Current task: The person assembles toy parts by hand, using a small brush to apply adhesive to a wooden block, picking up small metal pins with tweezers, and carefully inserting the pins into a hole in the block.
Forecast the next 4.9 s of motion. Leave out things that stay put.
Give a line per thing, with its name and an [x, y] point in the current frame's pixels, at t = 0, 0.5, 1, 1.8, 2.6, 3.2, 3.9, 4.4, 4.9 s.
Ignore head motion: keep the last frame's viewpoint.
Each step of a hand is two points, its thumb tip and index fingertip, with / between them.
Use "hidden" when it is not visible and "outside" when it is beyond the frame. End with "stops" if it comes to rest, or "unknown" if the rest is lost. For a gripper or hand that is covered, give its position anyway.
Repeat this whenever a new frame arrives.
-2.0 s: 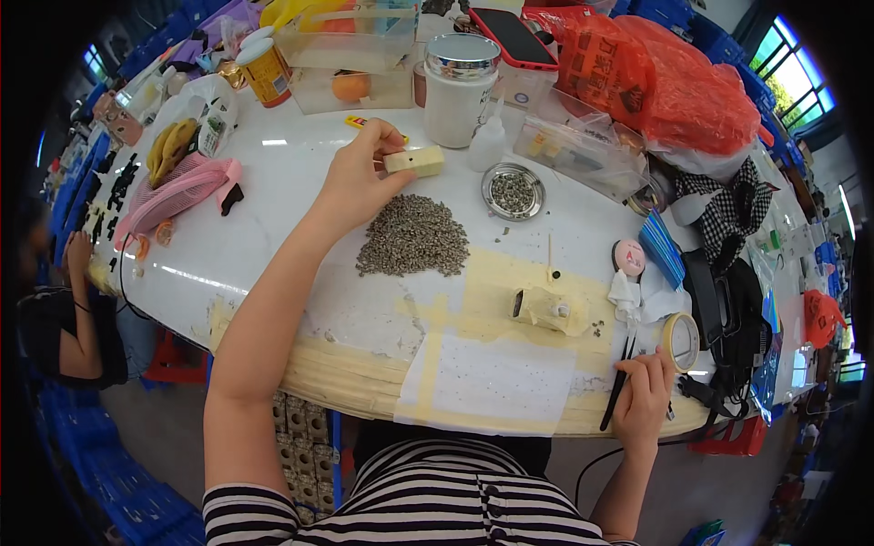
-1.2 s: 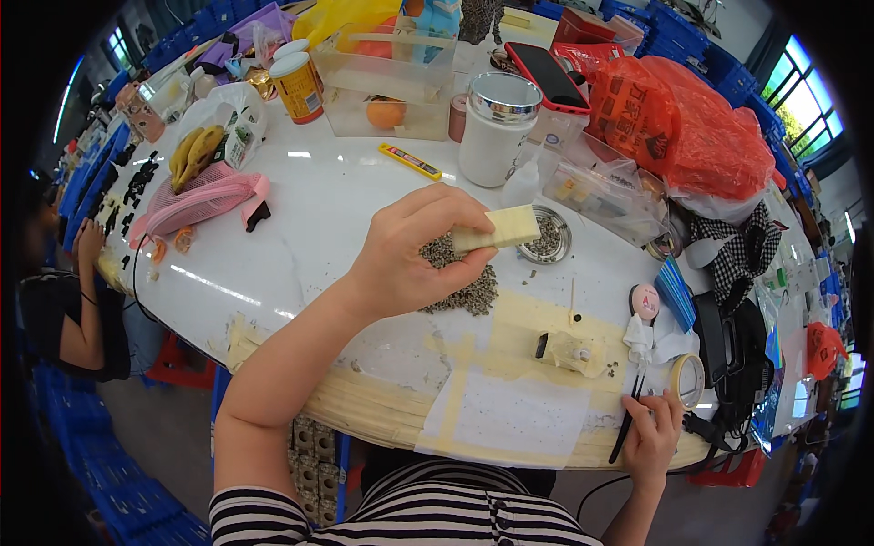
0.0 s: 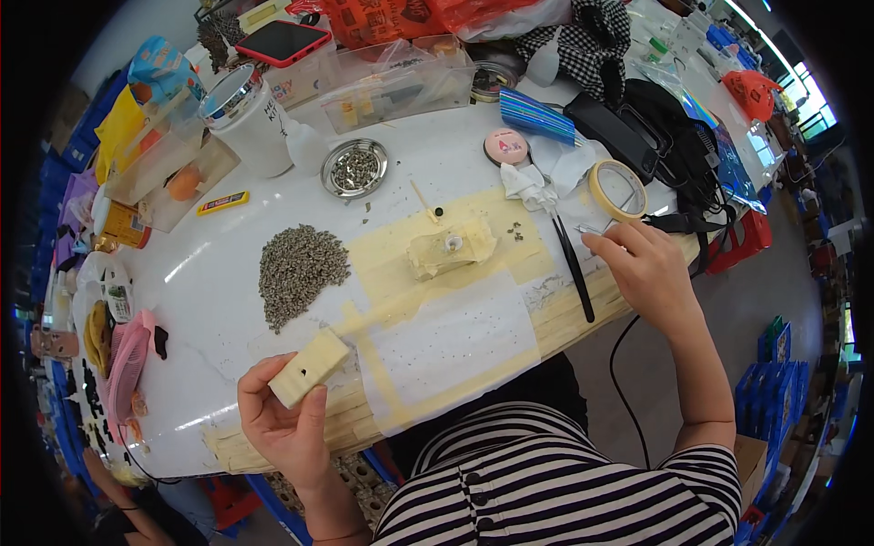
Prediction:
cream block with a hole: [309, 367] [337, 349] [370, 353] [394, 368] [404, 387] [409, 395] [411, 399] stops
black tweezers: [572, 265] [572, 282] [619, 308] [485, 411] [494, 428] [499, 427] [493, 405] [492, 409] [497, 401]
left hand: [320, 390]/[280, 365] [356, 369]/[316, 341] [383, 375]/[352, 345] [405, 387]/[380, 354] [417, 404]/[391, 370] [423, 409]/[400, 370] [431, 413]/[409, 378] [433, 418]/[413, 381] [435, 419]/[413, 384]
right hand: [610, 256]/[593, 237] [594, 278]/[569, 258] [601, 301]/[620, 272] [438, 408]/[419, 395] [445, 423]/[433, 407] [451, 427]/[441, 410] [445, 411]/[439, 406] [460, 413]/[443, 409] [473, 411]/[448, 407]

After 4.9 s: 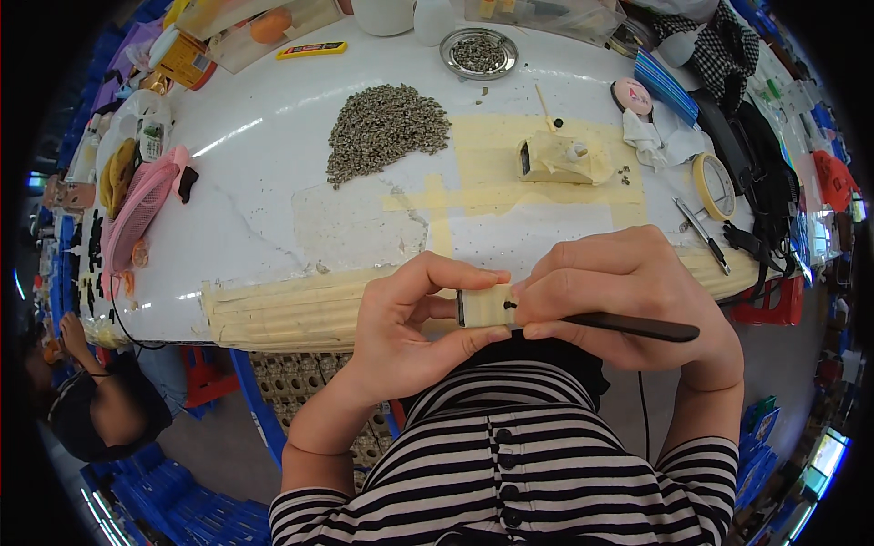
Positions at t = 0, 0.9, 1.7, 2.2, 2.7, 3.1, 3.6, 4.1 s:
cream block with a hole: [489, 306] [259, 135] [304, 82] stops
black tweezers: [608, 322] [737, 242] [715, 263] [672, 230] [655, 240] [654, 241] [661, 236] [738, 287]
left hand: [498, 333]/[490, 283] [263, 158]/[235, 140] [334, 184]/[321, 162] [320, 181]/[314, 175] [312, 181]/[303, 183] [339, 174]/[348, 158] [390, 188]/[391, 181] [465, 195]/[476, 177]
right hand: [556, 333]/[543, 315] [715, 232]/[720, 223] [702, 235]/[690, 232] [676, 240]/[680, 226] [683, 238]/[688, 220] [666, 253]/[673, 243] [674, 243]/[679, 233] [761, 284]/[709, 234]

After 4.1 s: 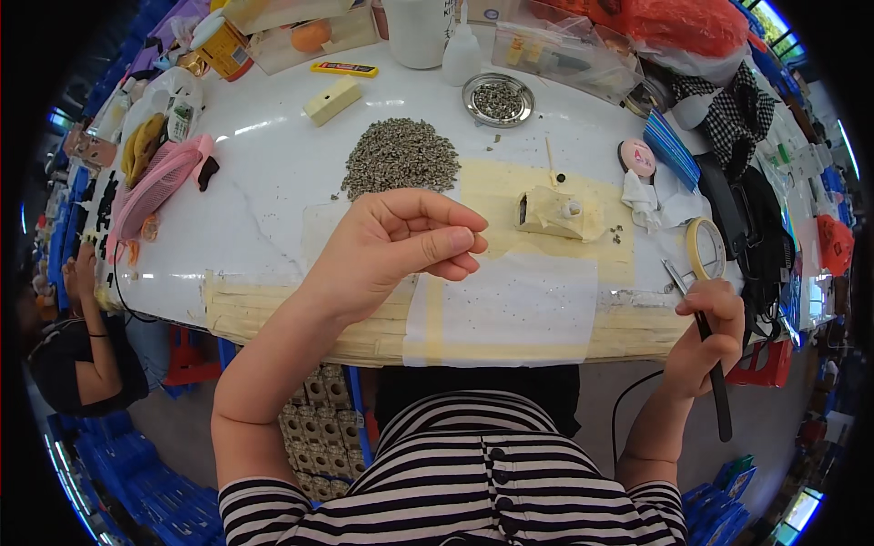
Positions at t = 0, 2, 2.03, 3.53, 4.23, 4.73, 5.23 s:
black tweezers: [709, 348] [567, 309] [566, 310] [578, 308] [581, 303] stops
left hand: [461, 237]/[473, 221] [495, 268]/[514, 245] [495, 268]/[514, 245] [495, 275]/[501, 244] [494, 266]/[512, 235] [487, 266]/[523, 231] [490, 267]/[528, 236]
right hand: [729, 347]/[689, 296] [524, 293]/[542, 288] [525, 292]/[542, 288] [521, 301]/[535, 291] [525, 284]/[542, 289] [521, 274]/[542, 277] [519, 274]/[543, 274]

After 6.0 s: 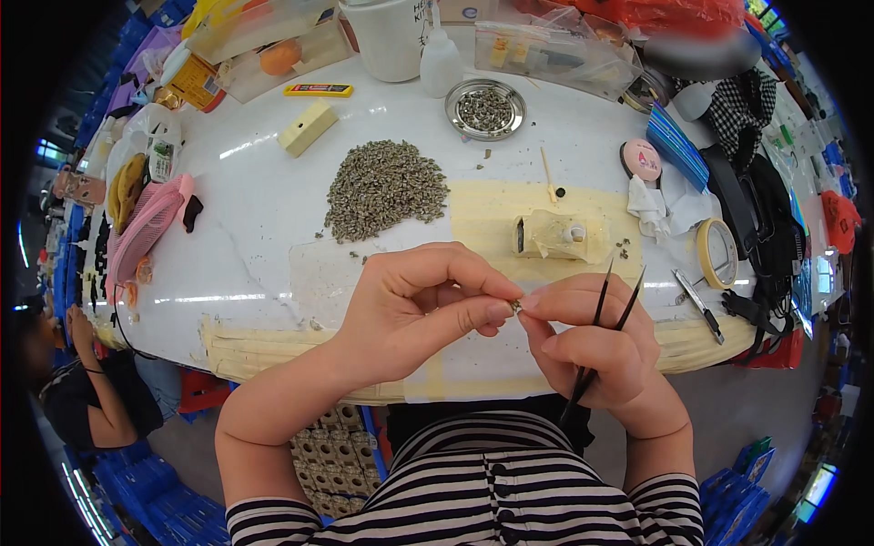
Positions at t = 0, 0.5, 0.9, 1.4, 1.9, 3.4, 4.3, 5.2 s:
black tweezers: [595, 348] [585, 353] [591, 352] [582, 345] [585, 346] [620, 290] [631, 293] [630, 318]
tiny metal pin part: [515, 307] [507, 294] [513, 293] [513, 302] [513, 311] [505, 275] [509, 283] [518, 291]
thin glue applicator with wooden handle: [576, 233] [576, 233] [576, 233] [576, 233] [576, 233] [576, 233] [591, 232] [570, 292]
left hand: [493, 310]/[507, 294] [492, 304]/[517, 279] [500, 301]/[526, 281] [504, 303]/[521, 294] [499, 324]/[502, 307] [487, 287]/[497, 272] [488, 292]/[502, 275] [503, 303]/[510, 288]
right hand: [523, 325]/[548, 332] [522, 329]/[539, 334] [525, 315]/[552, 343] [526, 332]/[540, 325] [527, 340]/[541, 334] [583, 247]/[596, 220] [592, 237]/[610, 233] [587, 287]/[588, 273]

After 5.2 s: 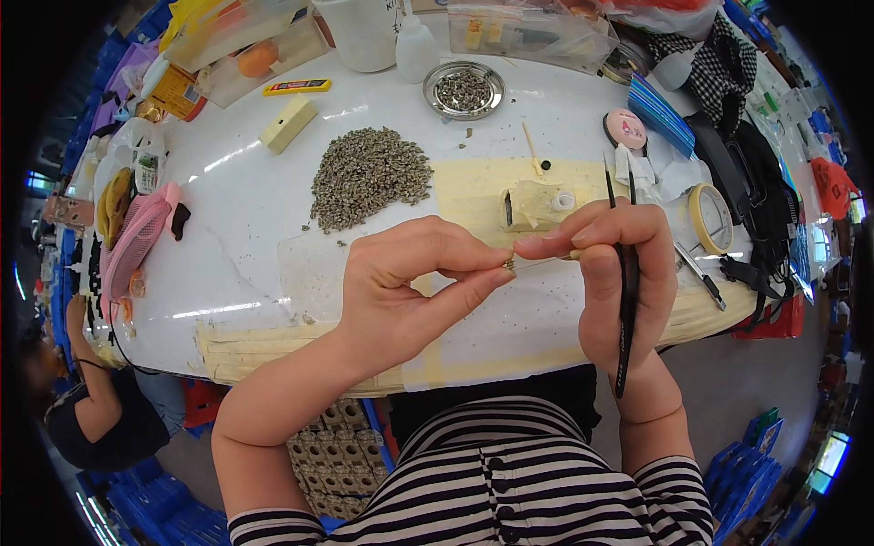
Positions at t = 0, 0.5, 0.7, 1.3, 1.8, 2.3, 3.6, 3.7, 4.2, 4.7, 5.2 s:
black tweezers: [628, 280] [626, 279] [627, 278] [651, 275] [630, 266] [611, 304] [599, 327] [603, 331] [608, 323] [596, 345] [587, 335]
tiny metal pin part: [509, 263] [511, 264] [512, 265] [511, 266] [504, 265] [522, 297] hidden hidden hidden [506, 285] [508, 289]
thin glue applicator with wooden handle: [563, 257] [562, 254] [562, 254] [596, 246] [578, 200] stops
left hand: [496, 278]/[501, 261] [497, 279]/[502, 262] [490, 284]/[500, 265] [490, 282]/[500, 263] [484, 279]/[498, 260] [494, 302]/[515, 289] [481, 316]/[513, 299] [491, 321]/[519, 304] [496, 324]/[520, 318] [483, 290]/[493, 284] [485, 293]/[494, 283]
right hand: [579, 250]/[579, 237] [580, 245]/[577, 237] [582, 247]/[578, 239] [616, 232]/[611, 224] [582, 214]/[603, 198] [527, 297]/[563, 283] [528, 309]/[560, 304] [523, 315]/[559, 308] [523, 328]/[570, 315] [524, 315]/[554, 318] [516, 323]/[547, 312]

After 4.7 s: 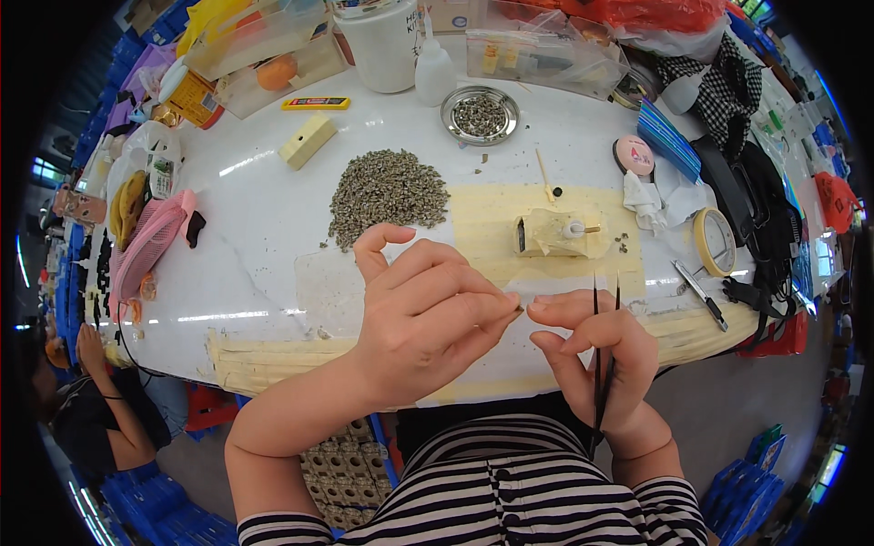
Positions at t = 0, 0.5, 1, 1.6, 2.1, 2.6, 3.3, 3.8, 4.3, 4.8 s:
black tweezers: [602, 366] [593, 357] [587, 369] [589, 383] [607, 353] [596, 361] [593, 361] [605, 375] [601, 355] [591, 357]
right hand: [535, 336]/[563, 340] [527, 344]/[556, 335] [524, 343]/[556, 348] [526, 354]/[560, 361] [539, 343]/[571, 329] [527, 347]/[562, 336] [528, 344]/[560, 338] [535, 353]/[570, 354] [537, 344]/[568, 327] [538, 335]/[558, 333]

